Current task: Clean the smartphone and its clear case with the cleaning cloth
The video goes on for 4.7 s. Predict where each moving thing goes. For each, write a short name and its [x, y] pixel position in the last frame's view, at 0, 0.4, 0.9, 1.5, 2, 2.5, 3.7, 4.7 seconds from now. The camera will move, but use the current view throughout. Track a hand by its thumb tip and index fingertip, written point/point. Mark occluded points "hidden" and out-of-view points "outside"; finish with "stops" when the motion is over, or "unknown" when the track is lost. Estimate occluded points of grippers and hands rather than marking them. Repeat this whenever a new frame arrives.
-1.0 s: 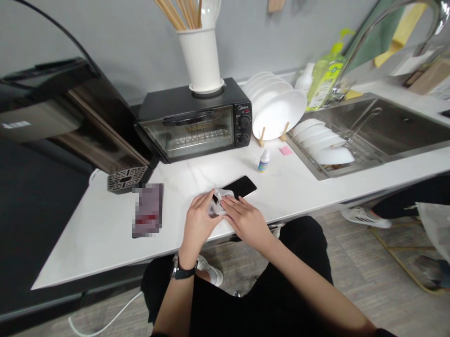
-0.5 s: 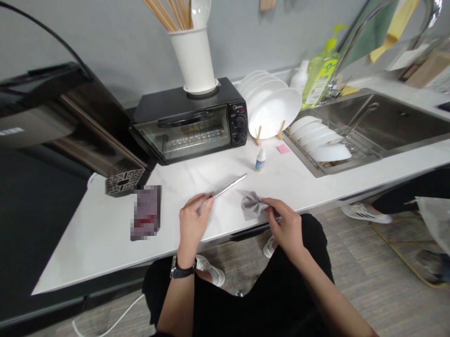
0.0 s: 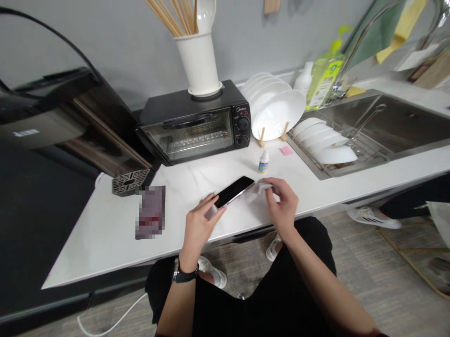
black smartphone: [233, 192] [229, 192] [226, 193] [225, 192] [226, 191] [221, 192] [226, 191] [229, 189]
gray cleaning cloth: [257, 192] [212, 197] [213, 204] [219, 187] [219, 203] [227, 181] [214, 200] [216, 194]
left hand: [223, 211]/[225, 197] [218, 213]/[217, 196] [218, 213]/[205, 187] [219, 212]/[206, 186] [220, 212]/[207, 186] [219, 211]/[205, 186] [219, 212]/[207, 186] [220, 211]/[209, 185]
right hand: [273, 191]/[265, 180] [221, 212]/[215, 195] [223, 219]/[213, 206] [227, 208]/[217, 195] [230, 208]/[219, 198] [233, 202]/[221, 192] [227, 211]/[216, 200] [222, 221]/[219, 195]

